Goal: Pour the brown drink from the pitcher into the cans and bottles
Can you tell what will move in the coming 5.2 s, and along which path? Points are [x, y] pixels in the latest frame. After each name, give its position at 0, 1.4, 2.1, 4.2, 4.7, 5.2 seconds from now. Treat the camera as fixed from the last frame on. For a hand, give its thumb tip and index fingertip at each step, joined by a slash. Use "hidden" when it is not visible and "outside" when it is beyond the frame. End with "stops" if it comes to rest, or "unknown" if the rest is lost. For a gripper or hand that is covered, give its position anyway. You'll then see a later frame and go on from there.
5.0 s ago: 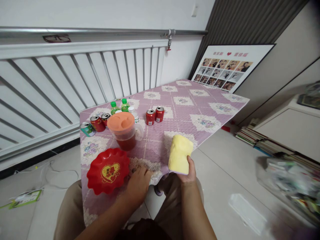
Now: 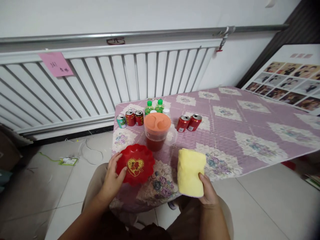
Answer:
folded yellow cloth: [191, 173] hidden [189, 170] [188, 168] [183, 169] [174, 170]
red scalloped plate: [135, 165] [141, 170] [153, 176] [155, 170] [149, 172] [143, 173]
left hand: [125, 166]/[122, 155] [126, 169]/[127, 162] [138, 170]/[139, 164] [148, 157]/[147, 151] unknown

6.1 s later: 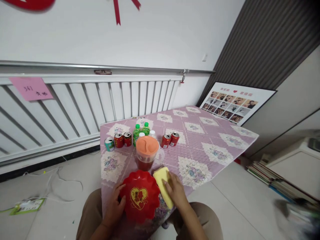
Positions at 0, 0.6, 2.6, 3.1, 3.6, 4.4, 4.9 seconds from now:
clear plastic bottle: [142, 137] [142, 137] hidden hidden [122, 150] [139, 190] [140, 190]
white bottle cap: [142, 135] [142, 135] hidden hidden [119, 138] [140, 180] [140, 182]
right hand: [165, 180]/[166, 172] [166, 158]/[167, 154] unknown

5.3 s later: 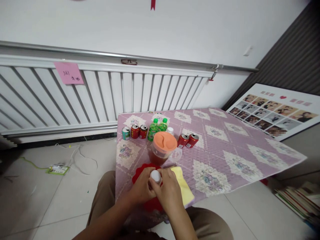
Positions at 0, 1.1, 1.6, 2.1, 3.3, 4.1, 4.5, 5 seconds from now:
right hand: [153, 178]/[156, 175] [153, 181]/[156, 164] [155, 181]/[155, 165] [160, 179]/[162, 168] [180, 174]/[177, 189] [174, 168]/[174, 183] [173, 168]/[173, 182] [158, 176]/[161, 166]

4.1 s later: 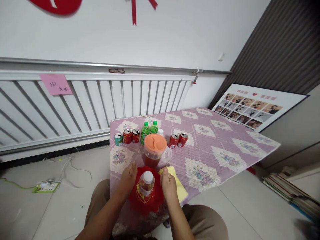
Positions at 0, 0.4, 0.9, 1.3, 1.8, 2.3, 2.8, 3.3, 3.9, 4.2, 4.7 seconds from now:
clear plastic bottle: [146, 186] [146, 186] [146, 184] [146, 183] [146, 182] [145, 182] [142, 181] [142, 181] [142, 183] [144, 180] [144, 179]
white bottle cap: [148, 177] [148, 177] [148, 176] [148, 176] [161, 172] [164, 178] [136, 195] [128, 179] [123, 168] stops
left hand: [134, 160]/[134, 176] [135, 161]/[134, 176] [146, 191]/[139, 168] [148, 186]/[148, 171] [149, 190]/[146, 170] [147, 192]/[141, 170] [131, 200]/[131, 189] [121, 171]/[124, 162] [140, 190]/[137, 169] [148, 190]/[146, 168] [148, 189]/[145, 170]
right hand: [164, 167]/[165, 181] [163, 166]/[165, 180] [150, 177]/[153, 166] [146, 179]/[146, 169] [158, 172]/[161, 164] [158, 178]/[160, 171] [131, 200]/[130, 186] [127, 222]/[122, 212] [157, 197]/[156, 197] [161, 199]/[160, 198] [173, 161]/[176, 157]

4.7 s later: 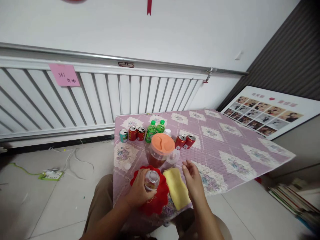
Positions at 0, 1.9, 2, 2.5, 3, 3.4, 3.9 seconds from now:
pitcher with orange lid: [160, 151] hidden [187, 178] [181, 181] [178, 182] stops

